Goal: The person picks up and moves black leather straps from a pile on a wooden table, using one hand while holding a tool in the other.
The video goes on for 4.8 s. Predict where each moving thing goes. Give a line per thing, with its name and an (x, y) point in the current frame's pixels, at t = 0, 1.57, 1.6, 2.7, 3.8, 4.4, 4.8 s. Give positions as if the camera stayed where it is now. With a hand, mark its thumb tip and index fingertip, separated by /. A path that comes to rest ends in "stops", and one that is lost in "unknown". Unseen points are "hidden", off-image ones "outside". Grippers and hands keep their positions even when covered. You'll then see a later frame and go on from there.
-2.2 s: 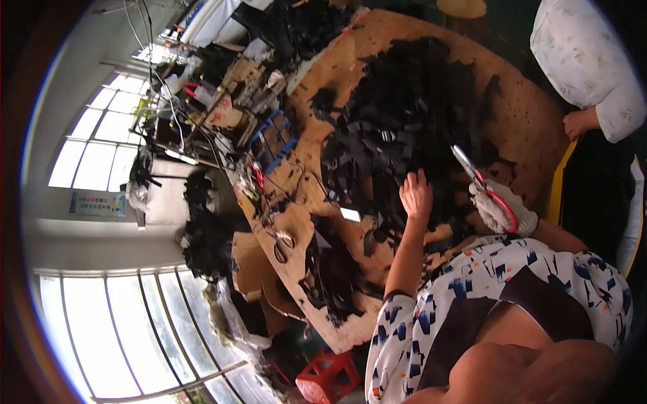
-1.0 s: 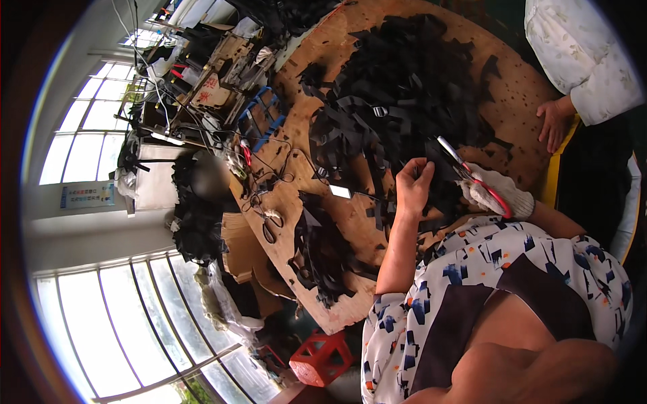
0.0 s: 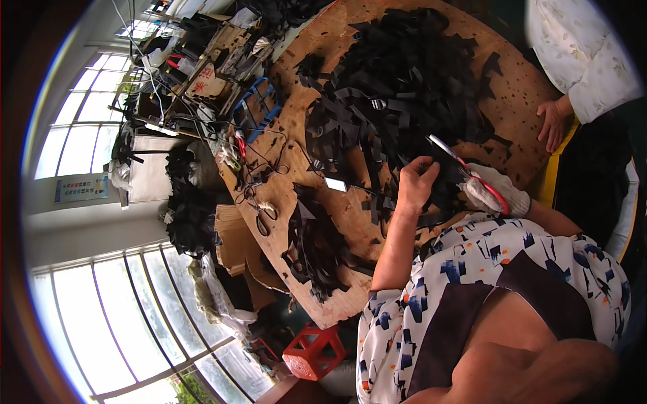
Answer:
red-handled scissors: (465, 169) (470, 158) (470, 158) (472, 158) (455, 134) (460, 150) (463, 165)
black leather strap: hidden hidden hidden (364, 148) (432, 151) (424, 151) (435, 156)
left hand: (438, 162)/(438, 162) (398, 148)/(394, 145) (404, 154)/(401, 151) (368, 149)/(356, 149) (440, 156)/(430, 138) (424, 149)/(422, 151) (431, 151)/(429, 153)
right hand: (475, 167)/(463, 169) (475, 154)/(464, 162) (475, 151)/(466, 160) (476, 150)/(468, 159) (447, 154)/(448, 124) (467, 138)/(454, 145) (465, 164)/(454, 164)

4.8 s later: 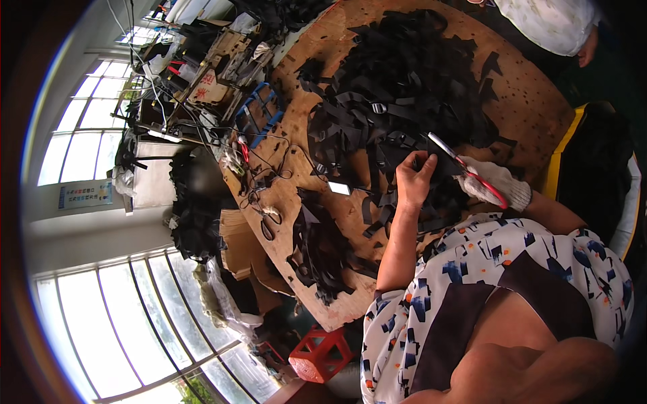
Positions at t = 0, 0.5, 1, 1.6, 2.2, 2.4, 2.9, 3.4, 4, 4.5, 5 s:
red-handled scissors: (464, 167) (465, 169) (461, 161) (463, 163) (463, 165) (459, 170) (462, 171) (460, 169) (470, 155) stops
black leather strap: hidden hidden hidden (371, 166) (411, 157) (426, 162) (434, 162) (432, 167) hidden hidden hidden
left hand: (432, 153)/(431, 156) (437, 156)/(436, 157) (434, 166)/(433, 163) (375, 159)/(370, 161) (407, 154)/(407, 154) (420, 157)/(420, 157) (430, 158)/(429, 157) (433, 167)/(432, 164) (341, 207)/(343, 201) (403, 165)/(387, 153) (376, 150)/(371, 152)
right hand: (466, 165)/(456, 166) (469, 179)/(459, 171) (474, 160)/(461, 169) (472, 158)/(463, 168) (466, 157)/(461, 169) (463, 161)/(455, 170) (466, 176)/(455, 172) (467, 172)/(459, 177) (481, 149)/(469, 161) stops

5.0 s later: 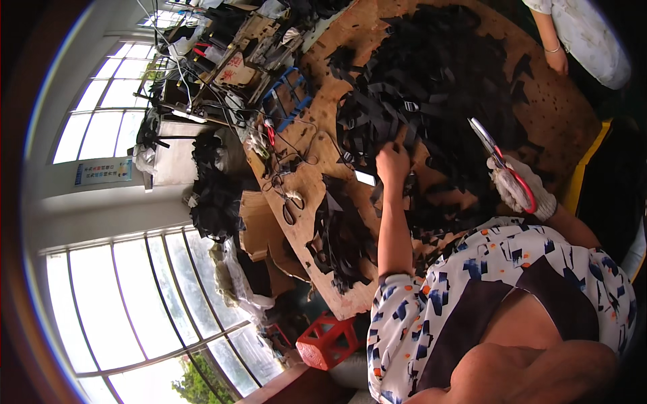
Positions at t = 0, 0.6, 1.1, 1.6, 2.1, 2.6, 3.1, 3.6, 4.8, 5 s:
red-handled scissors: (499, 160) (502, 158) (504, 155) (504, 160) (493, 164) (492, 171) (491, 173) (493, 158) (504, 160) (500, 160)
black leather strap: hidden hidden hidden hidden (450, 158) (466, 163) (467, 167) (464, 169) hidden hidden
left hand: (405, 142)/(399, 144) (391, 128)/(384, 131) (454, 178)/(455, 180) (456, 178)/(458, 162) (448, 156)/(449, 159) (463, 162)/(463, 169) (465, 167)/(466, 172) (466, 170)/(465, 173) (461, 199)/(460, 185) (456, 196)/(455, 183)
right hand: (509, 154)/(496, 165) (505, 152)/(500, 164) (513, 149)/(500, 163) (517, 153)/(501, 163) (499, 158)/(490, 168) (493, 176)/(482, 168) (497, 176)/(485, 176) (493, 174)/(484, 164) (506, 152)/(496, 159) (504, 151)/(493, 159)

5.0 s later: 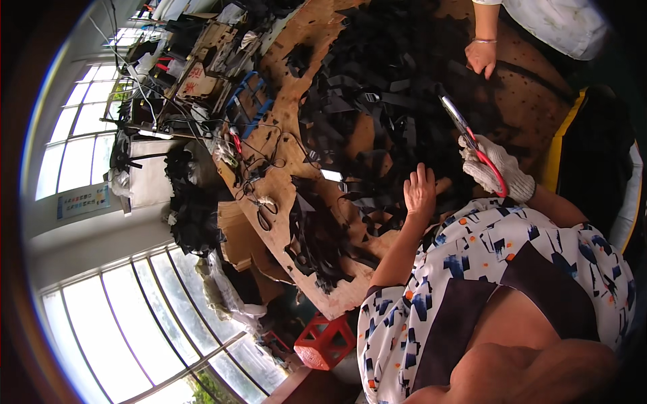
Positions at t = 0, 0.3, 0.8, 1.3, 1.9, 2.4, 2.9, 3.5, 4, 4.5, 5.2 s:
red-handled scissors: (472, 142) (470, 145) (465, 136) (454, 129) (460, 147) (458, 159) (459, 160) (467, 147) (460, 151) (440, 166) (472, 140)
black leather strap: hidden hidden (417, 172) (435, 156) (423, 153) (431, 155) (433, 156) hidden hidden hidden hidden
bundle of black leather straps: hidden hidden hidden hidden hidden hidden hidden (392, 180) (308, 249) (293, 317) (343, 231)
left hand: (431, 183)/(428, 170) (425, 181)/(424, 167) (419, 164)/(415, 162) (430, 161)/(426, 151) (418, 149)/(419, 153) (421, 147)/(422, 152) (424, 149)/(425, 153) (390, 163)/(384, 155) (241, 260)/(236, 246) (222, 322)/(217, 313) (323, 188)/(294, 181)
right hand: (475, 132)/(465, 141) (473, 135)/(464, 144) (472, 130)/(458, 138) (447, 147)/(446, 121) (465, 144)/(453, 144) (457, 176)/(452, 150) (463, 179)/(454, 156) (472, 145)/(461, 152) (467, 147)/(453, 152) (448, 170)/(439, 170) (483, 139)/(464, 148)

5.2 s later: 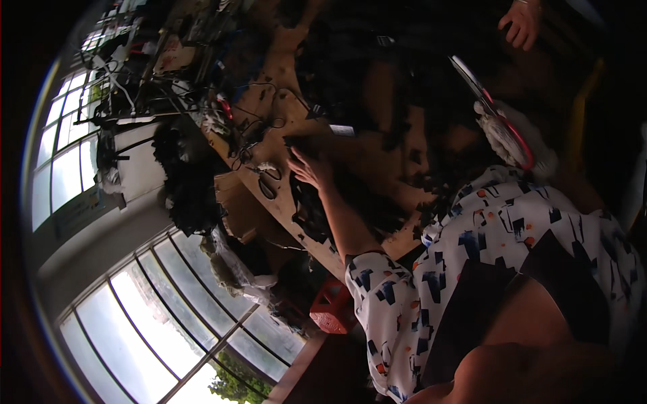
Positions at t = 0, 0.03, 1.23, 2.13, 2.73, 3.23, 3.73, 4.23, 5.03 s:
red-handled scissors: (489, 105) (492, 105) (498, 97) (492, 111) (477, 126) (477, 126) (480, 112) (491, 111) (486, 115)
bundle of black leather straps: (349, 192) (350, 191) (326, 194) stops
black leather strap: hidden hidden hidden (422, 118) (450, 120) (449, 123) (451, 131) hidden hidden
black leather strap: hidden hidden hidden hidden hidden hidden hidden (431, 70) (417, 101)
left hand: (324, 149)/(293, 145) (322, 148)/(291, 144) (399, 171)/(399, 158) (420, 113)/(424, 114) (445, 121)/(449, 123) (443, 122)/(449, 124) (452, 134)/(457, 132) (434, 71)/(427, 58) (419, 94)/(412, 88)
right hand: (502, 105)/(480, 112) (504, 103)/(481, 110) (513, 97)/(491, 97) (497, 109)/(486, 119) (482, 141)/(466, 118) (484, 127)/(469, 125) (491, 111)/(480, 119) (502, 109)/(489, 117) (493, 114)/(487, 124)

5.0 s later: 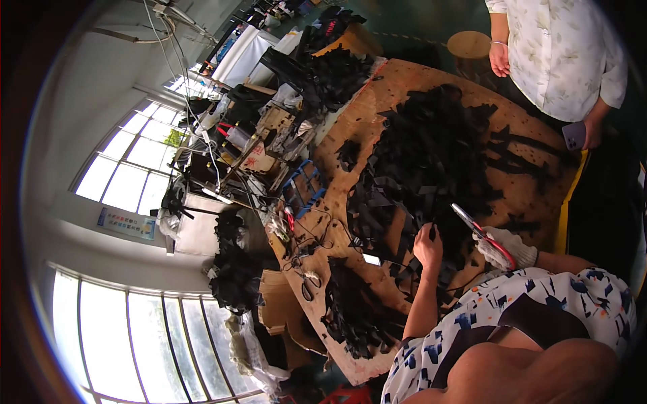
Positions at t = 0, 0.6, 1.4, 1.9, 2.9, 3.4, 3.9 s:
red-handled scissors: (479, 231) (471, 228) (472, 237) (471, 234) (491, 221) stops
black leather strap: (433, 230) (436, 228) (449, 236) (453, 236) hidden hidden hidden
left hand: (434, 224)/(429, 221) (429, 227)/(432, 228) (442, 228)/(445, 232) (450, 231)/(454, 234) (446, 194)/(437, 177) (454, 265)/(450, 251) (392, 210)/(390, 210)
right hand: (484, 229)/(480, 238) (476, 215)/(470, 229) (477, 245)/(466, 236) (479, 231)/(473, 241) (498, 215)/(488, 227) stops

